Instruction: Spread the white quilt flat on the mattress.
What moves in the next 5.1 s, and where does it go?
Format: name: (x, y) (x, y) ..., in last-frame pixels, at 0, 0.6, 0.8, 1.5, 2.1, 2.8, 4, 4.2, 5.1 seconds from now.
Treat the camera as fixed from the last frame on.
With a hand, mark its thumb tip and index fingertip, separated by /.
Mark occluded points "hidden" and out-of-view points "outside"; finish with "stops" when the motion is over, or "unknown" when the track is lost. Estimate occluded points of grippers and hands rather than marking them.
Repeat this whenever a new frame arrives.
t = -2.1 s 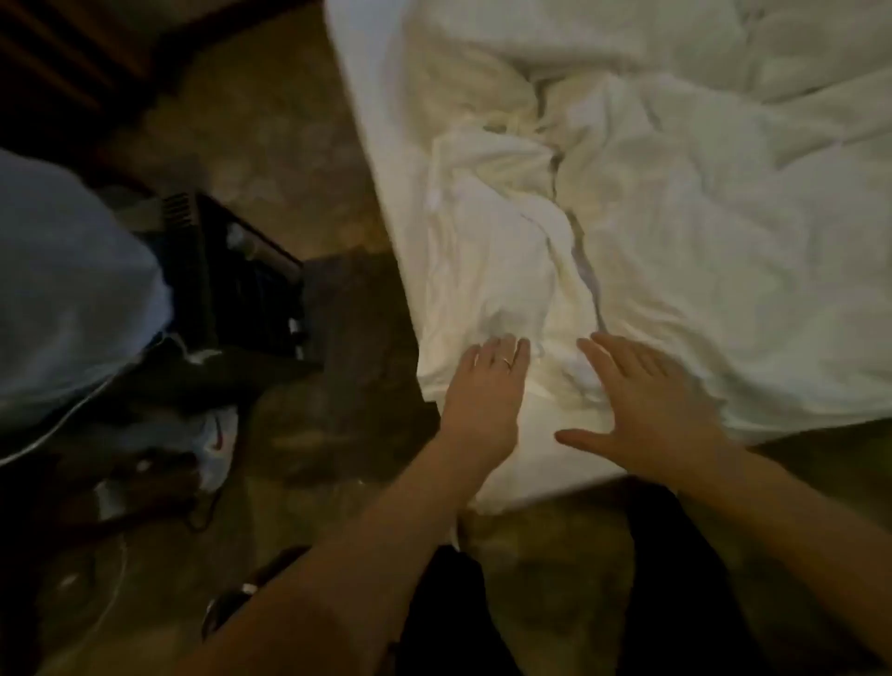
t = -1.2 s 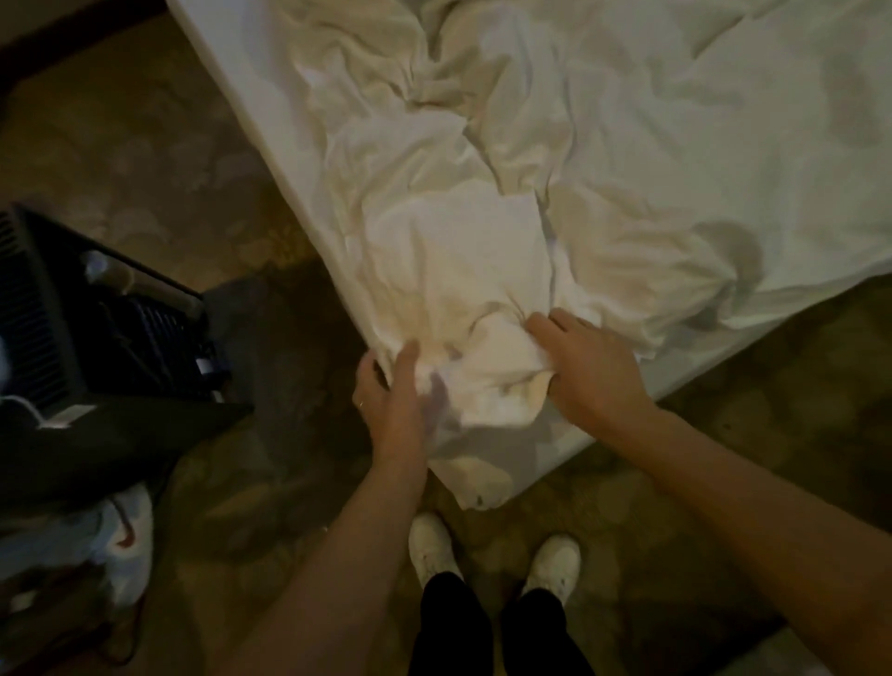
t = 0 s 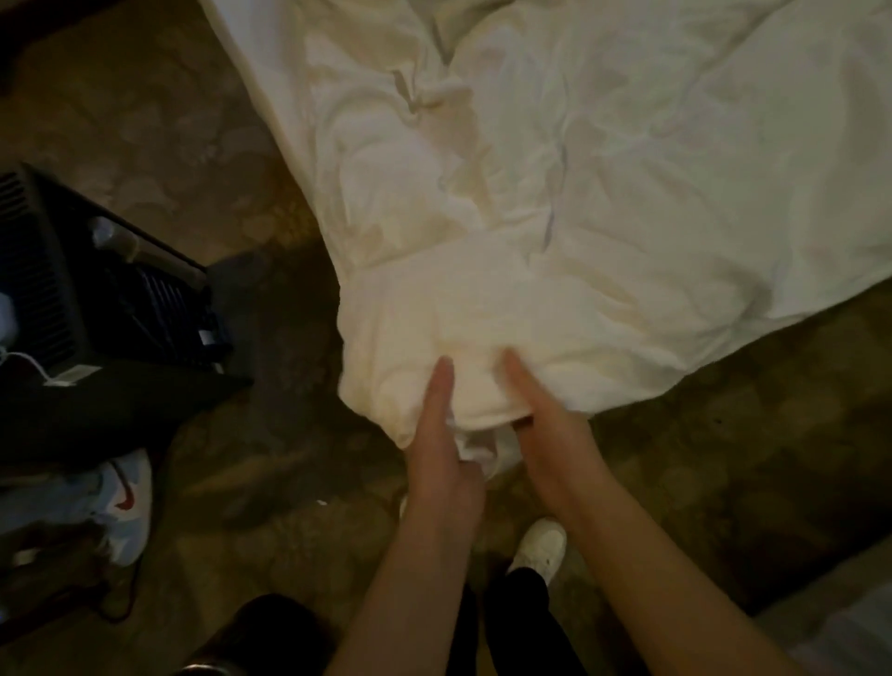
white quilt: (585, 181) (592, 168) (636, 171) (651, 185) (699, 204) (869, 126) outside outside outside
left hand: (459, 364)/(448, 362) (531, 413)/(577, 425) (507, 364)/(527, 374) (544, 451)/(521, 457) (618, 404)/(590, 407) (758, 449)/(753, 429) outside outside outside
right hand: (511, 353)/(506, 354) (548, 394)/(548, 385) (578, 381)/(568, 373) (677, 354)/(680, 338) (792, 338)/(720, 356) (884, 354)/(829, 346) outside outside outside

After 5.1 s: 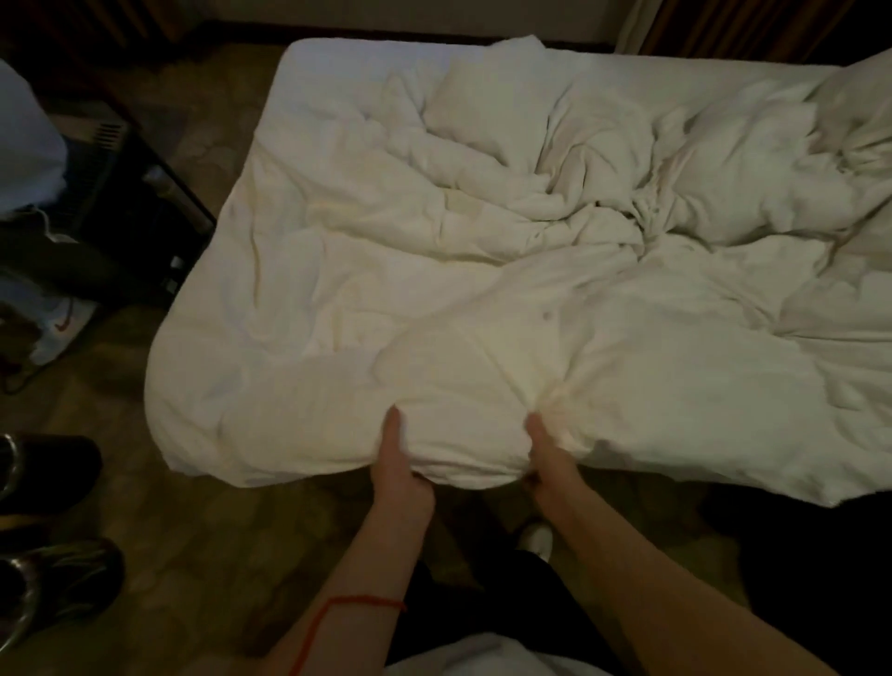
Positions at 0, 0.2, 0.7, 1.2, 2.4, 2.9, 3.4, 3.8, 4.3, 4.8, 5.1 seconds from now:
white quilt: (557, 286) (575, 294) (613, 304) (647, 305) (725, 308) (804, 300) (870, 312) (827, 313) outside outside outside
left hand: (405, 401)/(411, 405) (516, 415)/(519, 431) (505, 446)/(476, 448) (628, 436)/(593, 427) (812, 444)/(794, 444) (783, 418)/(747, 409) outside (883, 427)/(869, 421) outside outside outside
right hand: (528, 395)/(531, 410) (539, 411)/(539, 415) (623, 437)/(617, 438) (726, 440)/(671, 440) (843, 428)/(792, 434) outside outside outside outside outside outside

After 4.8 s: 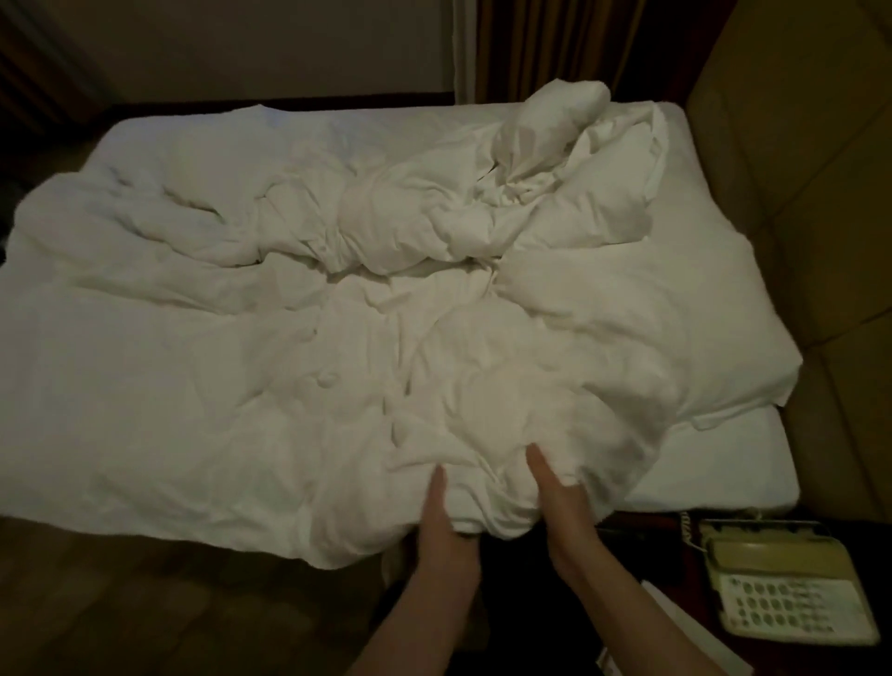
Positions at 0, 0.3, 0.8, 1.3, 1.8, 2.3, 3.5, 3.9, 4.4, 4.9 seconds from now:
white quilt: (341, 334) (371, 341) (412, 331) (432, 302) (568, 296) (720, 298) (733, 327) (745, 298) (750, 229) (693, 232)
left hand: (448, 461)/(464, 471) (551, 417)/(539, 422) (558, 441)/(583, 459) (618, 422)/(634, 433) (797, 456)/(816, 517) outside/(878, 401) (818, 277)/(769, 275) (866, 250)/(825, 250) (889, 152)/(839, 164) (752, 235)/(769, 237)
right hand: (535, 433)/(550, 428) (614, 428)/(579, 426) (653, 419)/(687, 439) (813, 361)/(761, 364) outside outside outside/(866, 440) (822, 295)/(816, 317) (859, 238)/(846, 266) (737, 262)/(750, 249)

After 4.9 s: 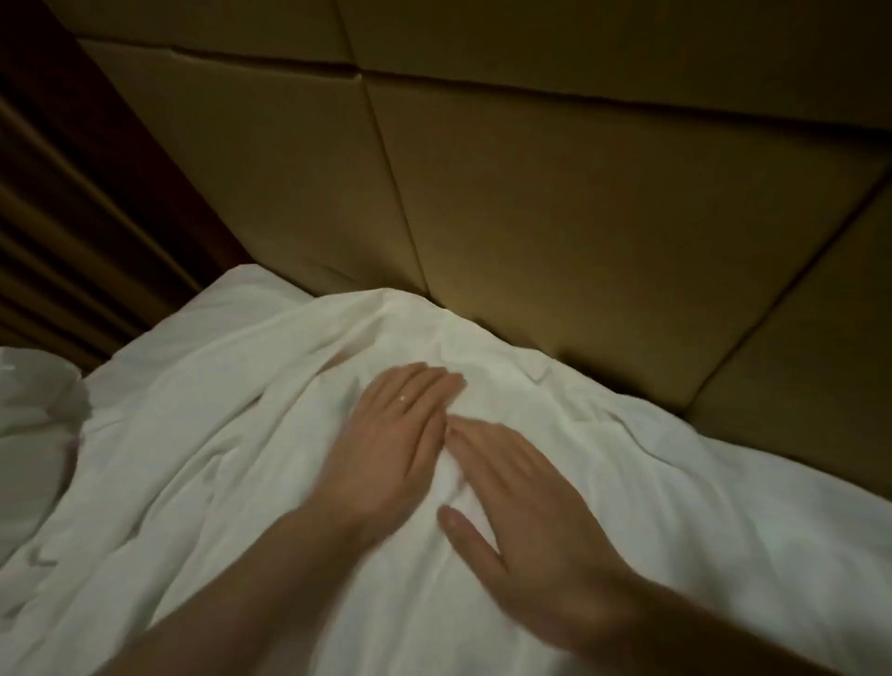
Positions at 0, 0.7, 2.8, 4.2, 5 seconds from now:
white quilt: (348, 516) outside hidden hidden hidden
left hand: (432, 412)/(454, 378) (568, 553)/(533, 498) unknown
right hand: (462, 488)/(455, 431) outside unknown

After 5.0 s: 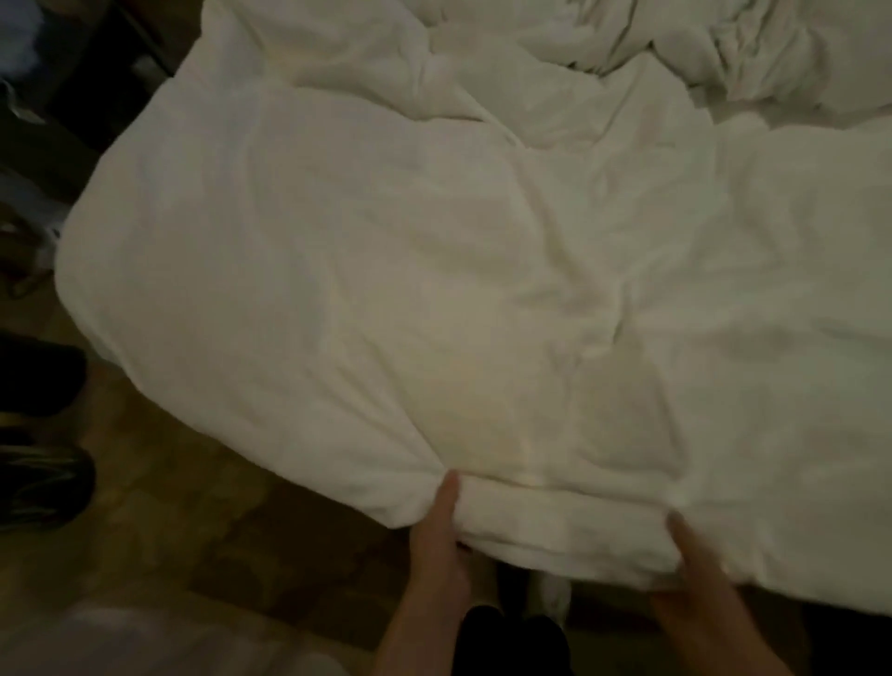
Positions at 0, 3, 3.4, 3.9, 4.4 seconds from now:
white quilt: (530, 279) (162, 159) (95, 104) outside outside
left hand: (462, 455)/(452, 462) (20, 271)/(17, 283) outside outside outside
right hand: (686, 470)/(661, 469) (135, 370)/(145, 374) outside/(7, 289) outside outside

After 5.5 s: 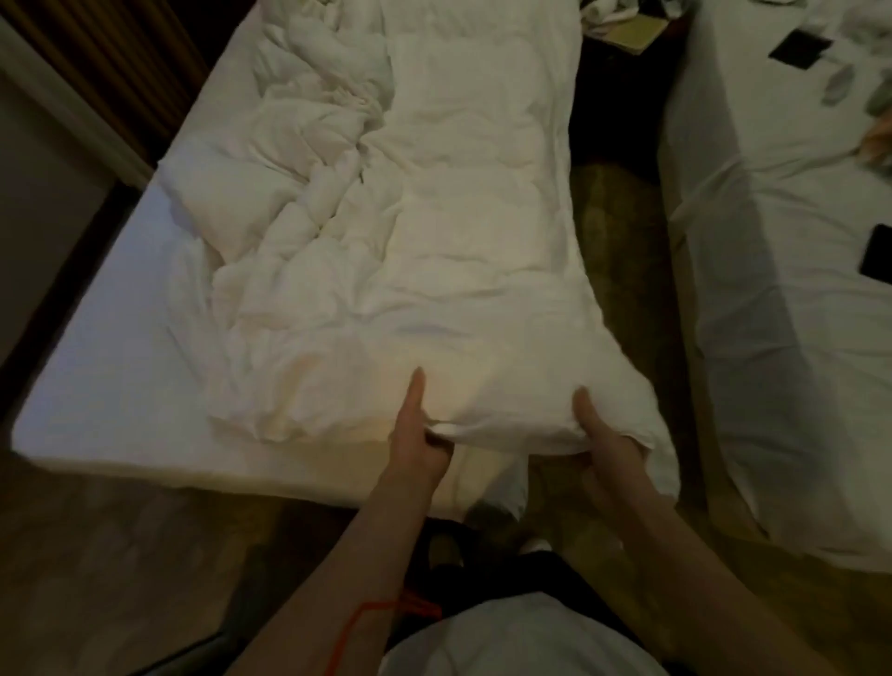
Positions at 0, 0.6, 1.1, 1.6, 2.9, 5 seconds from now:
white quilt: (404, 237) (367, 246) (303, 212) (329, 237) (254, 201) (185, 255)
left hand: (425, 376)/(440, 378) (389, 409)/(407, 404) (316, 366)/(335, 363) (276, 400)/(286, 405) (177, 323)/(178, 305) (75, 359)/(95, 377)
right hand: (589, 386)/(608, 390) (486, 419)/(478, 432) (387, 355)/(397, 373) (382, 388)/(398, 391) (261, 310)/(273, 311) (108, 384)/(123, 391)

